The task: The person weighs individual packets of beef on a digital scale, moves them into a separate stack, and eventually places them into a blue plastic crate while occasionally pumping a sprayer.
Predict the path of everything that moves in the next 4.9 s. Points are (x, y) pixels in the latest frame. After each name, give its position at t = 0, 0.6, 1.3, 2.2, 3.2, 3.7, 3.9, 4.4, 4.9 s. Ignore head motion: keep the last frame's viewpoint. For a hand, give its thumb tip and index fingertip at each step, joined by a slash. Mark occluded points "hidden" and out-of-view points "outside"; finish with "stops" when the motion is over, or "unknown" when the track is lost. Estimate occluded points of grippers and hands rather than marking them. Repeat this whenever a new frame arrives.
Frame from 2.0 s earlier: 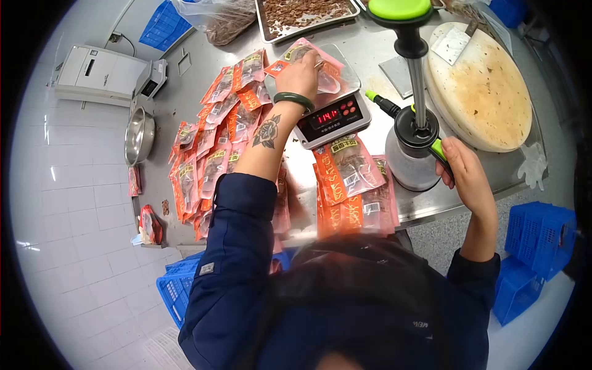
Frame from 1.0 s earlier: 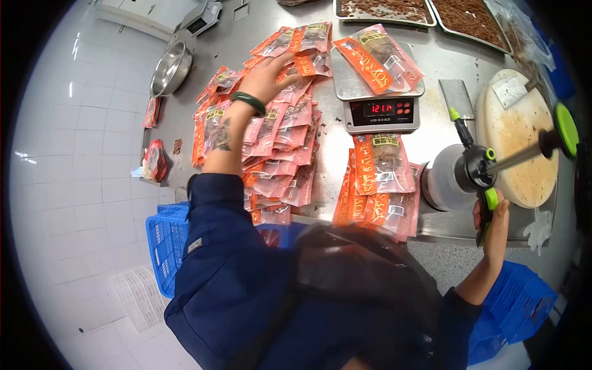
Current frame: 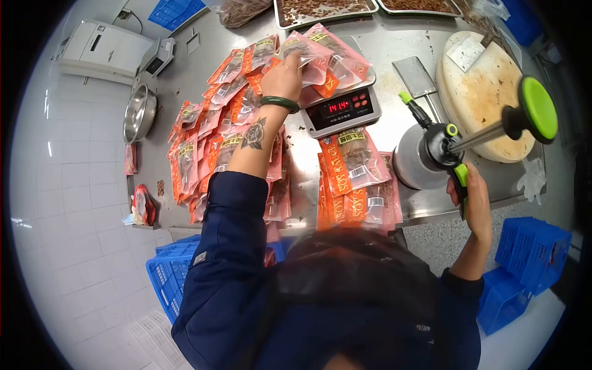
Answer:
pump sprayer with green and black top: (438, 148) (403, 129) (445, 144) (441, 156) (421, 127) (415, 124) (435, 136) (444, 158) (445, 160)
orange and pink beef packet: (300, 61) (297, 61) (358, 168) stops
orange and pink beef packet: (227, 155) (227, 155) (227, 155) (229, 156) (327, 54) (332, 56) (340, 58) stops
orange and pink beef packet: hidden hidden hidden hidden (183, 163) (183, 163) (183, 163) (200, 155) (196, 154)
left hand: (298, 65)/(300, 55) (306, 71)/(302, 59) (318, 70)/(296, 56) (217, 189)/(214, 168) (332, 54)/(332, 50) (333, 61)/(324, 49) (252, 79)/(236, 63) (202, 164)/(190, 167) (195, 178)/(196, 174)
right hand: (479, 165)/(455, 170) (428, 135)/(427, 155) (490, 162)/(457, 168) (490, 175)/(459, 173) (453, 132)/(443, 153) (452, 129)/(438, 149) (483, 151)/(454, 157) (489, 179)/(461, 176) (485, 183)/(459, 182)

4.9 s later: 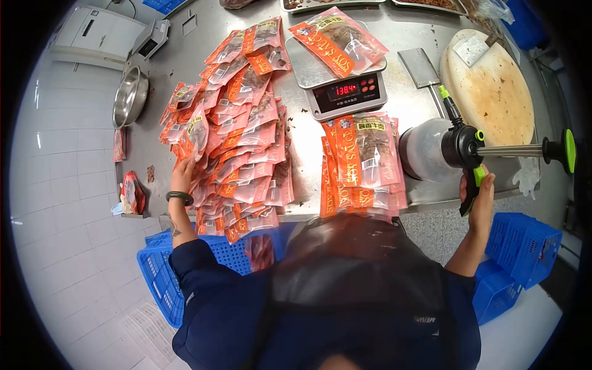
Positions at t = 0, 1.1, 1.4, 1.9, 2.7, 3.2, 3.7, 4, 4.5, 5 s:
pump sprayer with green and black top: (455, 148) (435, 122) (431, 116) (435, 115) (454, 147) (454, 146) (454, 148) (457, 146) (434, 113) (427, 111)
orange and pink beef packet: (339, 43) (339, 43) (339, 43) (339, 43) (362, 111) (355, 144) stops
orange and pink beef packet: (192, 135) (329, 27) (323, 29) (325, 32) (323, 114) (334, 158) stops
orange and pink beef packet: hidden hidden hidden hidden hidden (179, 126) (213, 49) (334, 34) (347, 32) (344, 36)
left hand: (190, 161)/(191, 157) (330, 37)/(323, 28) (329, 40)/(322, 30) (342, 46)/(326, 27) (343, 158)/(346, 143) (185, 143)/(184, 138) (203, 38)/(203, 30) (340, 46)/(339, 42) (355, 36)/(351, 34) (358, 40)/(351, 28)
right hand: (493, 172)/(467, 170) (467, 137)/(454, 153) (457, 126)/(449, 144) (467, 126)/(453, 143) (496, 170)/(470, 162) (497, 168)/(471, 160) (496, 169)/(468, 164) (494, 168)/(468, 168) (459, 121)/(452, 139) (459, 115)/(449, 135)

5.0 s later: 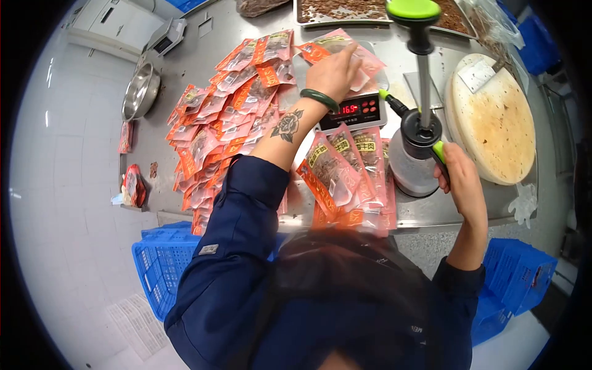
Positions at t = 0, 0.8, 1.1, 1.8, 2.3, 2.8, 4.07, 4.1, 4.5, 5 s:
pump sprayer with green and black top: (419, 138) (443, 171) (445, 173) (443, 162) (417, 144) (413, 141) (451, 174) stops
orange and pink beef packet: hidden (189, 131) (226, 62) (308, 24) (316, 52) (312, 53) (363, 165) stops
orange and pink beef packet: hidden hidden hidden hidden hidden hidden hidden hidden (245, 120) (259, 122)
left hand: (360, 63)/(354, 50) (186, 136)/(183, 137) (203, 55)/(198, 41) (294, 19)/(293, 14) (327, 68)/(329, 54) (327, 72)/(329, 57) (259, 149)/(262, 129) (242, 137)/(242, 123) (238, 133)/(239, 131) (252, 128)/(244, 134)
right hand: (450, 144)/(439, 163) (481, 191)/(455, 191) (483, 195)/(456, 193) (475, 181)/(454, 187) (443, 157)/(436, 175) (436, 153)/(432, 171) (490, 201)/(464, 190) stops

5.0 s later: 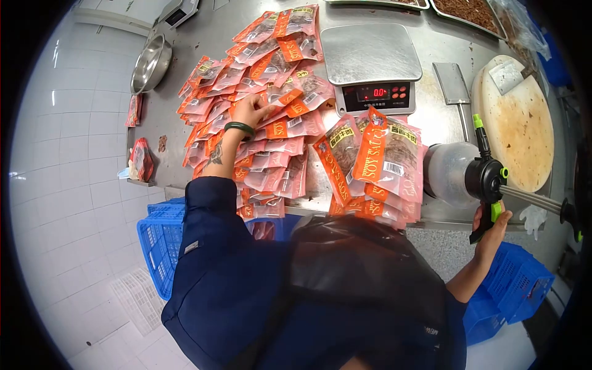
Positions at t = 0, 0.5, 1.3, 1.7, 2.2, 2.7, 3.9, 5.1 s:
pump sprayer with green and black top: (476, 178) (477, 177) (480, 170) (474, 152) (479, 159) (479, 185) (479, 189) (461, 144)
orange and pink beef packet: (279, 98) (277, 102) (436, 47) (429, 45) (440, 59) stops
orange and pink beef packet: hidden hidden hidden hidden hidden (286, 84) (316, 3) (368, 39)
left hand: (271, 104)/(262, 110) (275, 113)/(277, 104) (417, 41)/(412, 34) (416, 47)/(413, 37) (387, 35)/(376, 18) (287, 99)/(280, 98) (309, 17)/(310, 5) (384, 48)/(380, 36)
right hand: (512, 212)/(486, 197) (511, 213)/(486, 197) (513, 199)/(491, 198) (499, 171)/(483, 180) (513, 186)/(487, 189) (508, 217)/(482, 209) (505, 221)/(481, 210) (489, 161)/(478, 179)

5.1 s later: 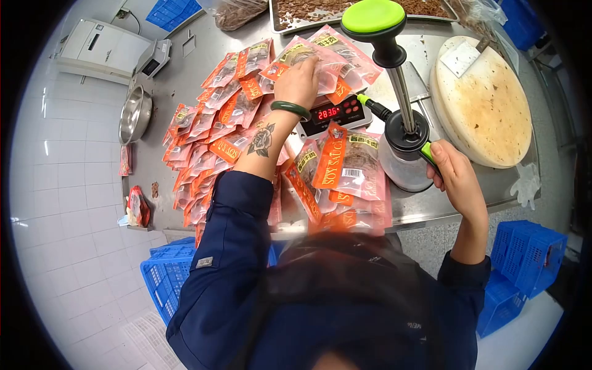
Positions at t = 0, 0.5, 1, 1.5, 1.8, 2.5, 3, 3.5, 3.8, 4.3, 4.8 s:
pump sprayer with green and black top: (406, 137) (445, 167) (440, 166) (440, 166) (440, 166) (440, 166) (440, 166) (440, 166) (437, 170) (446, 159) (444, 162)
orange and pink beef packet: (304, 181) (304, 181) (304, 181) (304, 181) (314, 178) (276, 281) (247, 306) hidden hidden hidden hidden
orange and pink beef packet: (350, 60) (350, 60) (368, 117) (355, 168) (356, 163) (251, 250) (221, 273) (215, 277) hidden hidden hidden
orange and pink beef packet: (304, 65) (309, 69) (316, 100) (322, 162) (325, 155) (211, 287) (218, 290) (213, 291) hidden hidden hidden
stack of orange and pink beef packets: (345, 183) (345, 183) (345, 183) (344, 187) (350, 179) (276, 267) (240, 290) (255, 267) stops
left hand: (319, 69)/(315, 59) (334, 95)/(320, 82) (330, 124)/(333, 115) (327, 248)/(328, 250) (342, 205)/(353, 215) (278, 290)/(272, 275) (243, 306)/(241, 299) (241, 292)/(246, 290) (202, 217)/(202, 212) (247, 145)/(237, 135) (234, 140)/(228, 139)
right hand: (435, 144)/(431, 166) (490, 195)/(455, 188) (371, 204)/(393, 168) (352, 204)/(330, 183) (350, 180)/(332, 172) (246, 307)/(229, 307) (230, 300)/(227, 299) (252, 270)/(232, 264) (498, 133)/(514, 108) (472, 124)/(481, 124) (502, 131)/(510, 143)

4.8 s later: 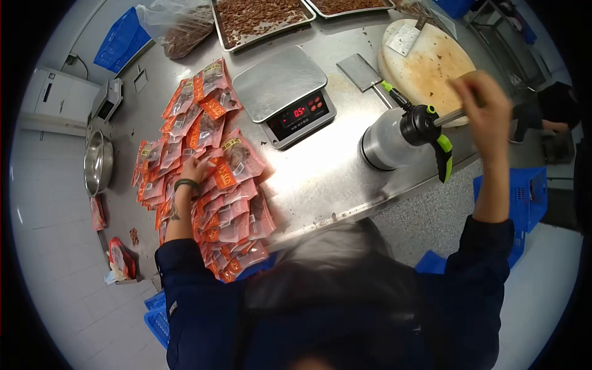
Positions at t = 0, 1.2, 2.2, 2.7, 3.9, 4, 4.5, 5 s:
pump sprayer with green and black top: (414, 129) (378, 114) (407, 129) (408, 135) (374, 119) (390, 120) (395, 128) (402, 133)
orange and pink beef packet: (205, 165) (293, 58) (292, 70) (292, 70) (292, 70) (292, 70) (327, 76) (348, 192)
orange and pink beef packet: hidden hidden (235, 161) (195, 105) (283, 68) (284, 68) (283, 83) (319, 199)
left hand: (205, 163)/(199, 164) (301, 54)/(296, 47) (247, 173)/(237, 157) (171, 87)/(171, 76) (290, 71)/(269, 55) (281, 69)/(256, 54) (297, 105)/(298, 98) (202, 144)/(203, 132)
right hand: (461, 81)/(470, 89) (416, 106)/(411, 125) (447, 134)/(421, 146) (450, 143)/(424, 151) (420, 110)/(405, 132) (441, 114)/(418, 135) (447, 137)/(417, 144) (447, 136)/(420, 142)

